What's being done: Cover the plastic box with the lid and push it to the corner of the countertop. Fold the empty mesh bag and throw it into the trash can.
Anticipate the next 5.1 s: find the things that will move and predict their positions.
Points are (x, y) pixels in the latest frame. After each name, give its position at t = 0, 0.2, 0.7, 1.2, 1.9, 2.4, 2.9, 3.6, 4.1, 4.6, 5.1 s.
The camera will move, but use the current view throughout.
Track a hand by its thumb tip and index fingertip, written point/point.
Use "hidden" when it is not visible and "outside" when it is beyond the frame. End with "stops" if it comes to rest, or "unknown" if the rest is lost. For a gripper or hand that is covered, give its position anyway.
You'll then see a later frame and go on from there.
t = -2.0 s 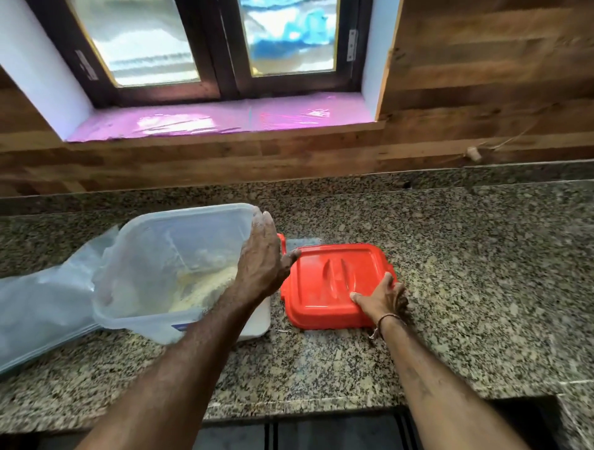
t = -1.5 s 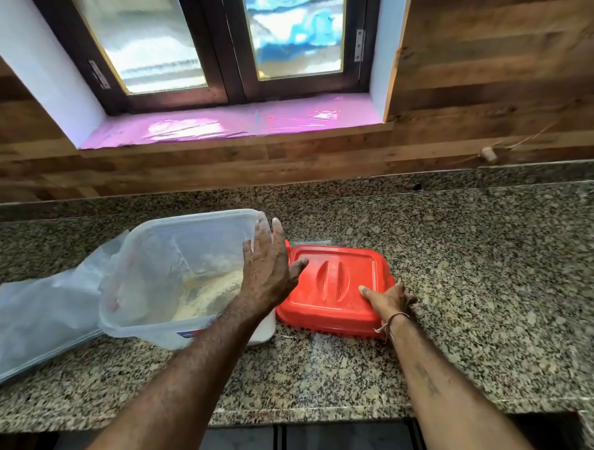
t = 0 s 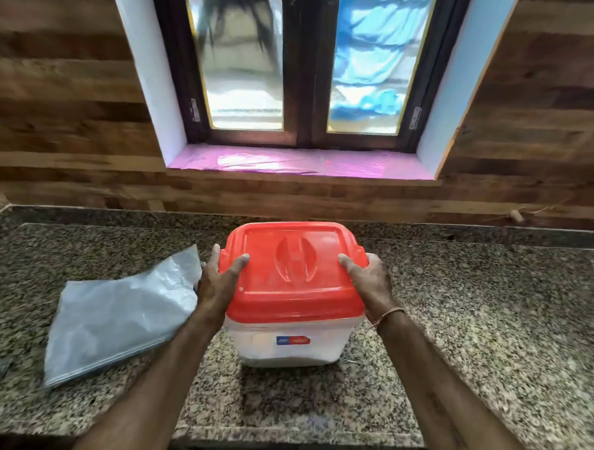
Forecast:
red plastic lid: (294, 265) (294, 271) (291, 274) (290, 278) (300, 242) (310, 203) stops
clear plastic box with rice: (292, 329) (292, 329) (287, 337) (287, 339) (297, 295) (307, 247) (306, 245) (303, 237) stops
white mesh bag: (125, 315) (125, 315) (125, 315) (125, 315) (125, 315) (125, 315) (125, 315) (153, 314) (183, 324) (189, 344) (195, 354)
left hand: (245, 251)/(215, 242) (246, 255)/(220, 246) (243, 260)/(220, 264) (238, 264)/(218, 265) (260, 227)/(251, 238) (282, 186)/(270, 199) (277, 183)/(266, 196) (112, 317)/(67, 316) (103, 331)/(95, 324) (127, 275)/(125, 283) (121, 289)/(121, 293)
right hand: (339, 253)/(350, 257) (338, 259)/(351, 266) (328, 260)/(353, 266) (345, 266)/(363, 270) (341, 236)/(347, 252) (346, 198)/(351, 214) (349, 192)/(352, 205) (188, 313)/(204, 306) (205, 311)/(215, 323) (231, 276)/(234, 286) (243, 275)/(242, 286)

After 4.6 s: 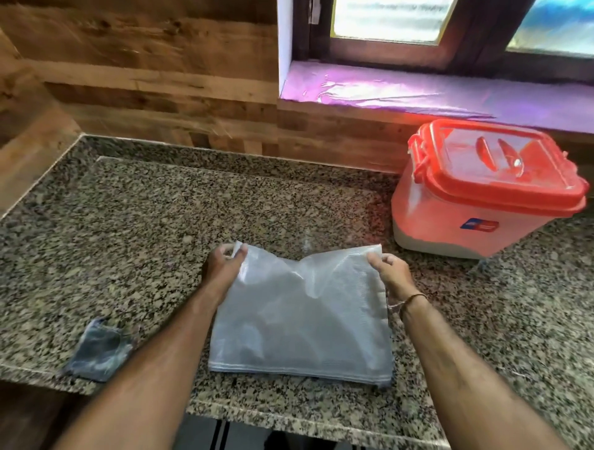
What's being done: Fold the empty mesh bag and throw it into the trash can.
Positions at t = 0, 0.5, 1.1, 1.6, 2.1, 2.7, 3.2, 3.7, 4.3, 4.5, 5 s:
white mesh bag: (303, 315) (306, 325) (304, 321) (277, 298) (270, 311) (290, 257) (297, 300) (314, 323) (316, 315) (310, 310) (273, 270)
left hand: (248, 244)/(242, 251) (236, 256)/(236, 260) (290, 255)/(281, 254) (237, 264)/(231, 268) (223, 295)/(224, 292) (228, 242)/(228, 249) (243, 325)/(238, 329) (275, 330)/(264, 301) (292, 304)/(287, 304) (286, 309)/(282, 308) (242, 282)/(244, 292)
right hand: (365, 255)/(369, 267) (371, 251)/(369, 262) (350, 242)/(355, 250) (336, 291)/(331, 292) (317, 300)/(317, 293) (350, 238)/(347, 249) (346, 318)/(362, 331) (359, 318)/(368, 322) (350, 321)/(340, 309) (349, 310)/(342, 306) (321, 272)/(320, 282)

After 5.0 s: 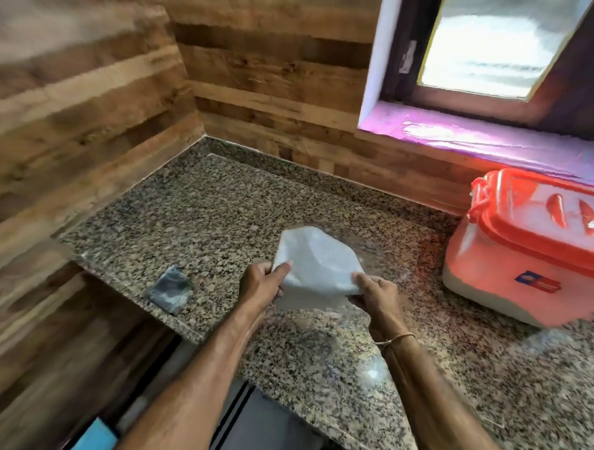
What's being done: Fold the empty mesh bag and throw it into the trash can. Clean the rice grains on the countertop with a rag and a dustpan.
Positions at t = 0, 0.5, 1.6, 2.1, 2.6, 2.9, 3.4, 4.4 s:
white mesh bag: (316, 266) (229, 297) outside outside outside outside outside outside
blue dustpan: (96, 437) (96, 437) (96, 437) outside outside outside (126, 446) (132, 406)
left hand: (287, 262)/(287, 272) (171, 350)/(171, 337) outside outside outside outside outside (95, 333)/(89, 318)
right hand: (355, 276)/(352, 283) (232, 321)/(233, 324) outside outside outside outside outside outside

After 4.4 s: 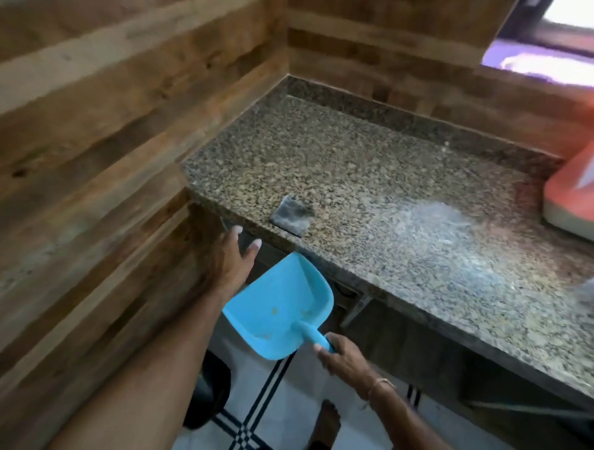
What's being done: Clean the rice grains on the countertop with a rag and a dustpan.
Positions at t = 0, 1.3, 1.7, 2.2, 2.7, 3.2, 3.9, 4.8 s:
blue dustpan: (280, 308) (336, 325) (394, 360) (476, 395) (504, 402) (506, 399) (479, 373) (495, 391)
small grey rag: (292, 215) (351, 231) (383, 235) (457, 270) (515, 280) (546, 291) (511, 255) (472, 201)
left hand: (257, 241)/(241, 231) (354, 240)/(346, 224) (381, 240)/(374, 228) (461, 268)/(446, 261) (519, 278)/(503, 275) (538, 283)/(533, 287) (508, 252)/(502, 246) (469, 210)/(461, 195)
right hand: (315, 347)/(319, 355) (341, 371)/(343, 383) (394, 411)/(394, 423) (481, 449)/outside outside (502, 441)/(493, 443) (474, 406)/(469, 408) (484, 430)/(477, 438)

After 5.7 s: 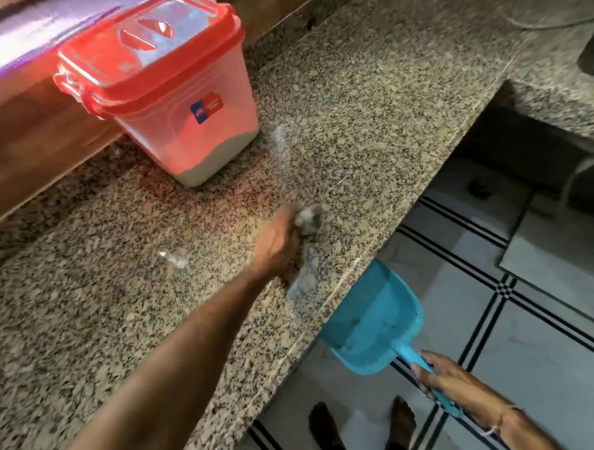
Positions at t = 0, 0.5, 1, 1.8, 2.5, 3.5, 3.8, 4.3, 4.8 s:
blue dustpan: (374, 319) (386, 302) (397, 295) (395, 308) (390, 309) (386, 326) (386, 339) (397, 312) (405, 294)
small grey rag: (307, 220) (349, 200) (375, 198) (320, 226) (287, 243) (288, 315) (306, 266) (337, 244) (335, 220)
left hand: (302, 216)/(302, 219) (350, 193)/(348, 198) (373, 193)/(373, 194) (310, 221)/(317, 219) (288, 242)/(287, 239) (282, 318)/(279, 325) (303, 267)/(303, 281) (332, 242)/(332, 253) (331, 216)/(329, 228)
right hand: (408, 366)/(414, 373) (426, 341)/(428, 350) (450, 334)/(453, 343) (447, 343)/(448, 352) (444, 349)/(448, 358) (438, 366)/(443, 371) (446, 383)/(446, 386) (443, 346)/(453, 355) (461, 319)/(465, 327)

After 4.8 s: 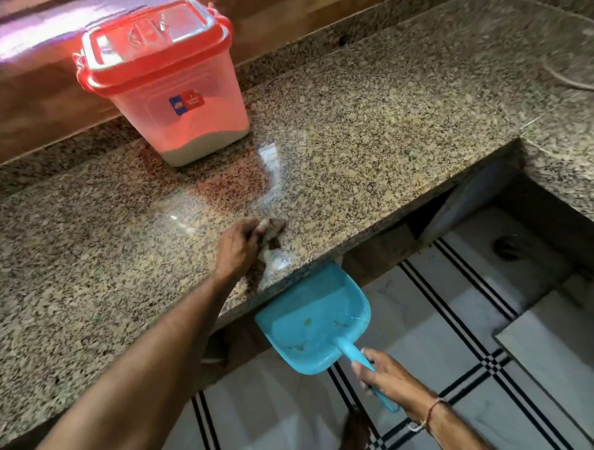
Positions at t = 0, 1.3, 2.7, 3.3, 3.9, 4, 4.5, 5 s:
blue dustpan: (315, 319) (294, 328) (282, 331) (280, 329) (287, 336) (284, 334) (280, 356) outside
small grey rag: (268, 229) (285, 288) (281, 262) (287, 262) (286, 302) (274, 282) (271, 330) outside
left hand: (263, 224)/(263, 235) (274, 282)/(272, 292) (277, 256)/(272, 267) (279, 262)/(280, 256) (272, 307)/(273, 301) (262, 288)/(259, 289) (262, 330)/(257, 331) outside
right hand: (351, 362)/(359, 372) (309, 361)/(309, 367) (316, 368)/(315, 374) (312, 368)/(314, 375) (306, 372)/(307, 378) (307, 374)/(306, 378) (306, 402)/(312, 410) outside

